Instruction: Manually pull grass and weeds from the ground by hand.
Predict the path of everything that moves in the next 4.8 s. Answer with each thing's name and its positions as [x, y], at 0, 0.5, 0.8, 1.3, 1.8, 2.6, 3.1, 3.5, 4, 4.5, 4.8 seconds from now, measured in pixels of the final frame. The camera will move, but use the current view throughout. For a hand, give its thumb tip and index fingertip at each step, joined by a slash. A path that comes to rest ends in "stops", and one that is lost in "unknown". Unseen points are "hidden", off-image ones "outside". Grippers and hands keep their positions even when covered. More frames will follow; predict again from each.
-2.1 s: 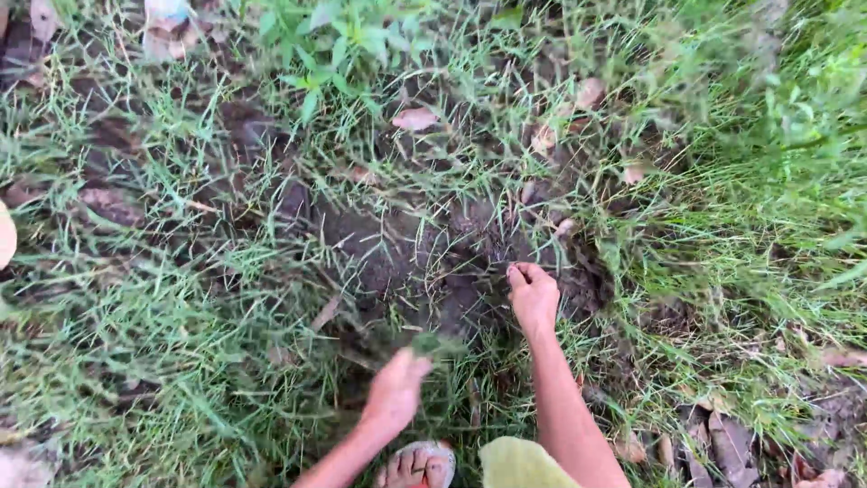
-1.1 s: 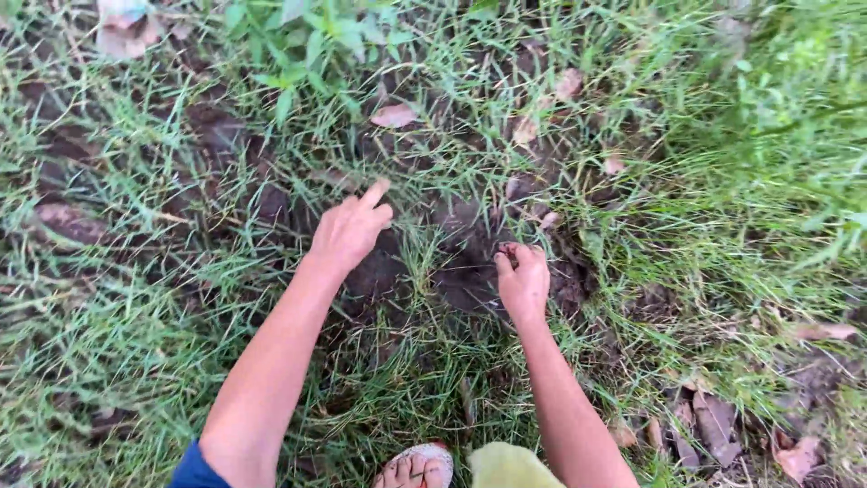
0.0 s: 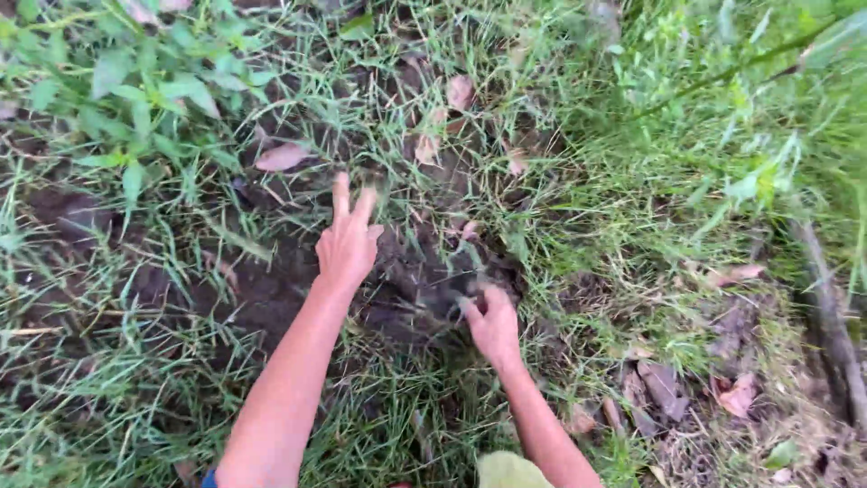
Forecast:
small tuft of grass: [368, 197] [388, 344] hidden hidden hidden hidden hidden hidden hidden hidden hidden
small tuft of grass: hidden hidden [399, 231] [397, 302] [399, 305] [377, 328] hidden hidden hidden hidden hidden
tuft of long grass: hidden hidden [520, 252] [529, 239] [471, 369] [511, 373] [504, 373] hidden hidden hidden hidden
left hand: [377, 230]/[372, 191] [376, 342]/[374, 344] [381, 263]/[404, 216] [390, 312]/[393, 298] [396, 315]/[395, 300] [379, 346]/[376, 301] [385, 386]/[388, 340] [387, 387]/[389, 347] [407, 371]/[415, 328] [383, 259]/[392, 223] [396, 249]/[403, 244]
right hand: [464, 301]/[474, 287] [456, 252]/[469, 240] [458, 325]/[462, 325] [499, 259]/[499, 254] [499, 382]/[490, 367] [549, 379]/[544, 382] [557, 278]/[561, 268] [534, 343]/[532, 333] [523, 288]/[521, 279] [571, 407]/[567, 404] [530, 363]/[534, 343]

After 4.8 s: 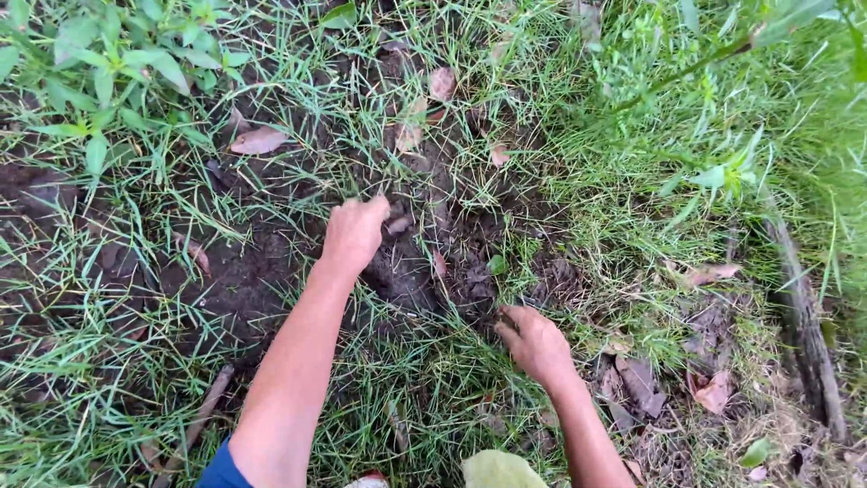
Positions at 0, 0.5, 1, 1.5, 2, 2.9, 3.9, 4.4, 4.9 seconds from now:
short brown stick: [201, 413] [201, 413] [201, 413] [201, 413] [201, 413] [201, 413] [224, 459] outside outside
clump of pulled grass: [420, 359] [420, 359] [420, 359] [420, 359] [420, 359] [420, 359] [363, 323] [361, 330] [361, 330]
left hand: [374, 214]/[382, 210] [312, 224]/[303, 180] [341, 255]/[338, 251] [321, 289]/[332, 267] [264, 209]/[255, 210] [203, 416]/[209, 386] [211, 479]/[213, 454] [194, 427]/[197, 405] [280, 327]/[282, 295]
right hand: [500, 327]/[505, 309] [492, 327]/[494, 313] [485, 314]/[489, 300] [494, 315]/[497, 302] [498, 320]/[500, 308] [352, 338]/[356, 327] [408, 339]/[391, 336] [307, 353]/[285, 355] [343, 384]/[360, 387]

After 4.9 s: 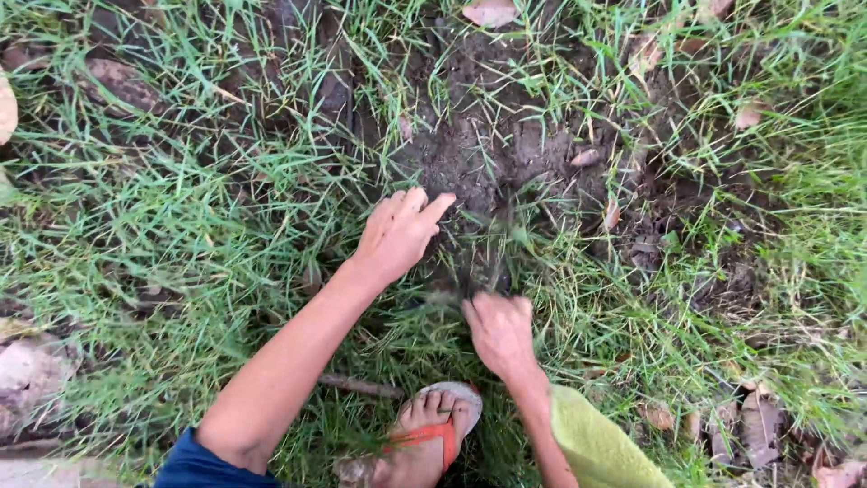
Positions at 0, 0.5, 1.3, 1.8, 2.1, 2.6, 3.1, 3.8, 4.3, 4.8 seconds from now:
clump of pulled grass: [555, 271] [555, 271] [555, 271] [555, 271] [565, 269] [559, 274] [559, 274] [603, 253] [616, 286] [604, 276]
left hand: [436, 228]/[451, 196] [444, 253]/[437, 258] [444, 260]/[438, 261] [436, 277]/[434, 274] [457, 256]/[446, 260] [416, 253]/[433, 229] [441, 297]/[451, 260] [451, 322]/[446, 317] [486, 197]/[475, 191] [473, 347]/[477, 301]
right hand: [465, 306]/[478, 315] [475, 255]/[488, 230] [470, 261]/[490, 252] [474, 289]/[476, 268] [529, 263]/[533, 264] [454, 311]/[457, 292] [492, 310]/[491, 286] [601, 265]/[606, 259] [481, 356]/[495, 329] [611, 282]/[611, 258]

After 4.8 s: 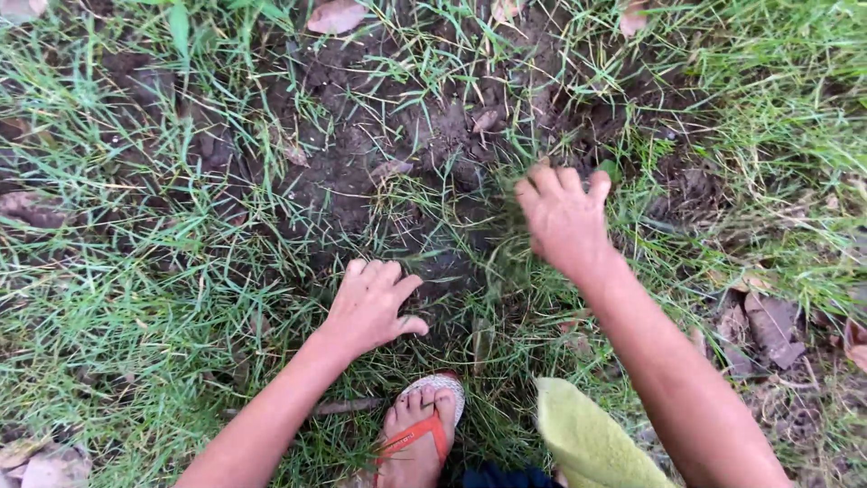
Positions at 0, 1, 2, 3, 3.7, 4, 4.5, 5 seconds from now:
clump of pulled grass: [535, 217] [550, 218] [550, 218] [565, 194] [576, 182] [573, 203] stops
left hand: [424, 327]/[415, 281] [376, 311]/[366, 296] [387, 240]/[379, 210] [415, 247]/[402, 232] [455, 313]/[457, 284] [471, 316]/[469, 301] [445, 245]/[446, 247] [481, 338]/[459, 316]
right hand: [544, 221]/[534, 197] [468, 309]/[477, 295] [472, 298]/[473, 296] [566, 225]/[558, 212] [589, 217]/[591, 206] [505, 325]/[523, 297] [560, 267]/[550, 251] [542, 283]/[544, 280]

